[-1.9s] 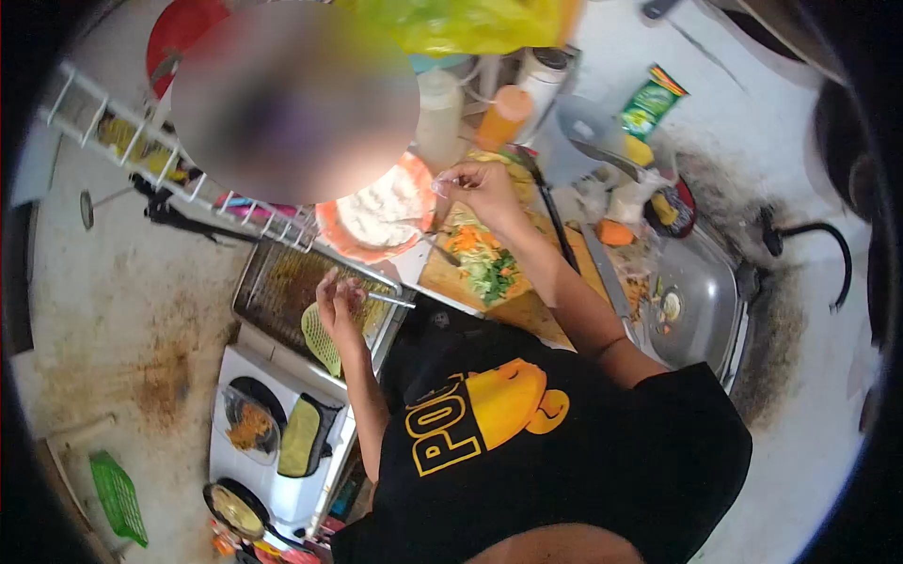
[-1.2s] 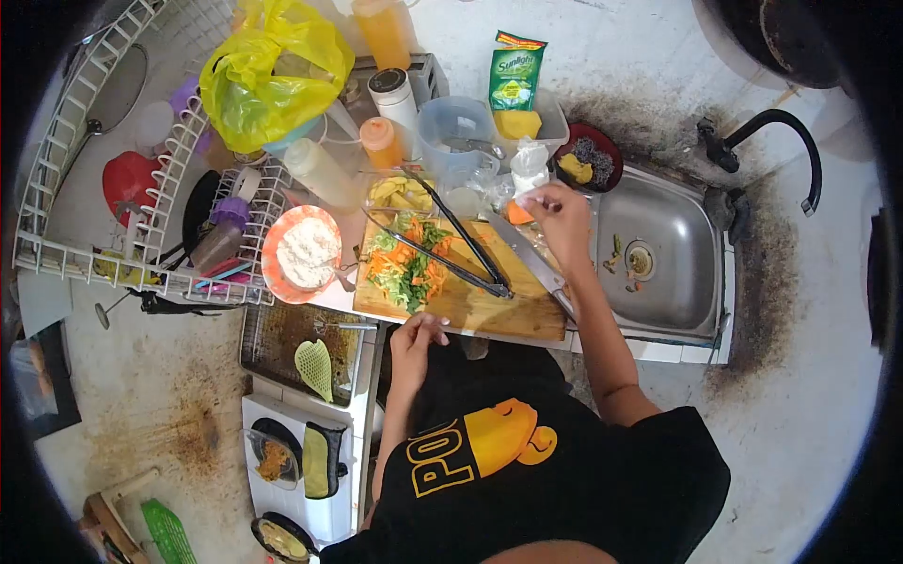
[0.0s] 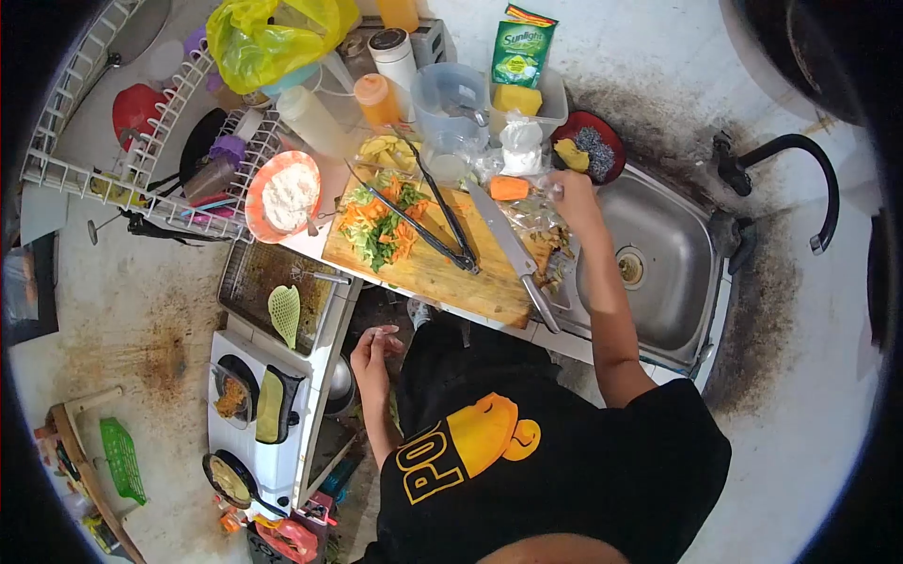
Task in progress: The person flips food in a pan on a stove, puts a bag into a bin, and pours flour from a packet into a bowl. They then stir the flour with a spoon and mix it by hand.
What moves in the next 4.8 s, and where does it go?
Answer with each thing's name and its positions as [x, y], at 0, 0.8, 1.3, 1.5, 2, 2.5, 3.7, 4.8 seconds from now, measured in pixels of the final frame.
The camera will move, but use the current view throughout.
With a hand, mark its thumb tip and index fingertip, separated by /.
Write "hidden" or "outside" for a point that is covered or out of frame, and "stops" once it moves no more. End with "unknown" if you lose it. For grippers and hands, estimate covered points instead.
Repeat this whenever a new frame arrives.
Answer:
orange bowl of flour: [284, 196] [282, 198] [281, 217] [286, 246] [407, 283] [443, 273] stops
metal spoon: [309, 220] [309, 220] [309, 220] [309, 220] [309, 220] [309, 220] [467, 263] [458, 243]
black metal tongs: [426, 214] [426, 214] [426, 214] [414, 208] [408, 194] [394, 194] stops
left hand: [379, 329]/[395, 330] [268, 231]/[278, 228] [271, 251]/[267, 240] [278, 288]/[273, 273] [391, 333]/[380, 310] [425, 313]/[417, 295] [402, 333]/[406, 317] [397, 335]/[385, 316]
right hand: [549, 184]/[552, 180] [516, 192]/[522, 179] [493, 225]/[493, 215] [447, 260]/[446, 221] [475, 225]/[469, 193] [510, 282]/[480, 269] [471, 265]/[463, 264] [463, 244]/[455, 240]

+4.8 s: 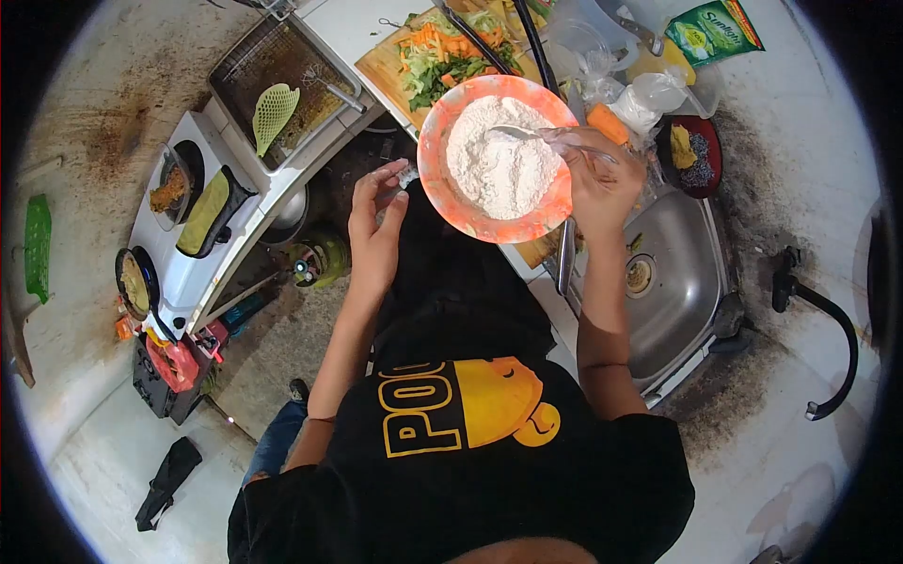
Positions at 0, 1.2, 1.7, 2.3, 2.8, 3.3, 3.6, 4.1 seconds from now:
metal spoon: [542, 138] [562, 152] [604, 163] [478, 93] [469, 86] stops
left hand: [402, 197]/[401, 166] [466, 203]/[467, 174] [470, 202]/[472, 178] [438, 217]/[440, 207] [433, 221]/[433, 207] [423, 203]/[429, 188] [414, 161]/[425, 147] [424, 117]/[439, 106]
right hand: [560, 144]/[556, 134] [566, 159]/[574, 149] [613, 172]/[624, 167] [484, 83]/[484, 75] [552, 144]/[552, 127] [552, 183]/[556, 173] [564, 198]/[569, 185] [529, 209]/[530, 190]

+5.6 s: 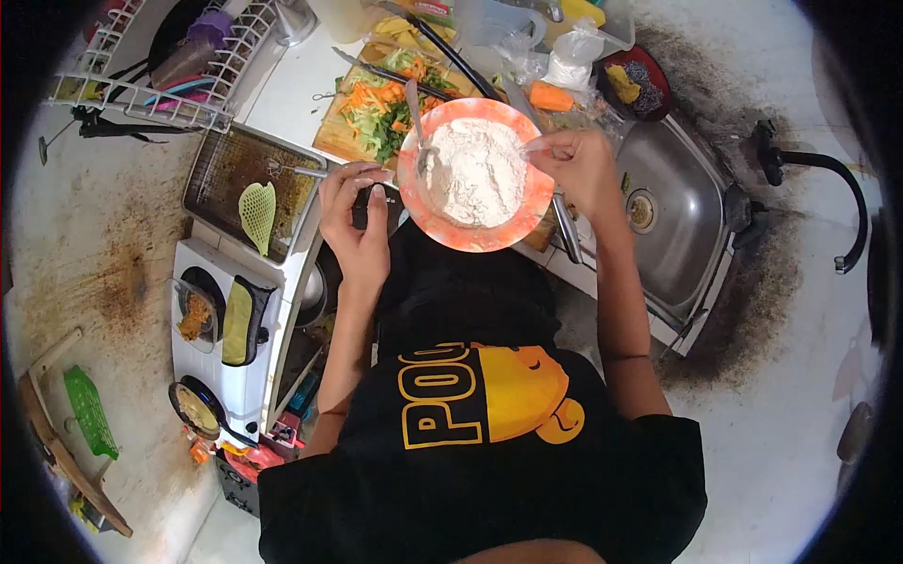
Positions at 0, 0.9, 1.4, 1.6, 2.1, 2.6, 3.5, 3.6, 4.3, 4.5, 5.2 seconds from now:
left hand: [379, 189]/[383, 178] [383, 186]/[387, 179] [393, 179]/[396, 165] [394, 182]/[396, 167] [396, 185]/[395, 172] [382, 194]/[383, 180] [398, 179]/[401, 166] [402, 178]/[406, 165] [358, 174]/[354, 152] [344, 180]/[338, 158] [351, 171]/[344, 150]
right hand: [529, 157]/[528, 146] [536, 120]/[543, 106] [563, 94]/[567, 95] [564, 111]/[563, 100] [526, 191]/[522, 188] [528, 172]/[524, 170] [561, 112]/[569, 101] [561, 113]/[569, 105] [495, 162]/[476, 138] [497, 209]/[473, 195] [513, 194]/[502, 183]

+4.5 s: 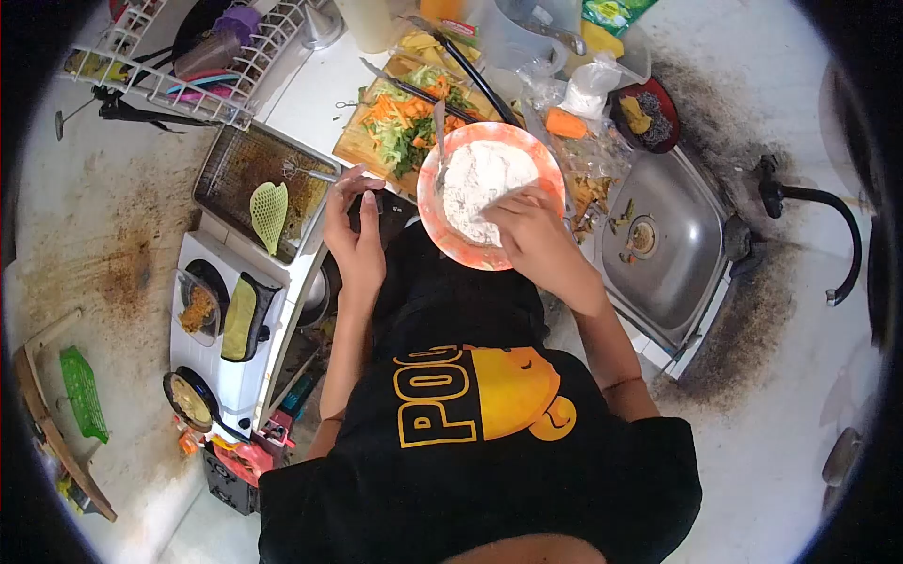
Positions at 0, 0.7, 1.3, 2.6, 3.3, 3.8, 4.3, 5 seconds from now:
left hand: [367, 192]/[363, 170] [374, 184]/[368, 162] [382, 196]/[378, 181] [365, 225]/[362, 212] [368, 228]/[364, 215] [369, 223]/[366, 212] [371, 221]/[368, 208] [374, 220]/[373, 208]
right hand: [510, 231]/[488, 216] [526, 218]/[517, 207] [503, 177]/[503, 166] [507, 223]/[491, 217] [517, 218]/[494, 215] [514, 195]/[504, 181] [513, 211]/[493, 202] [497, 208]/[493, 193]

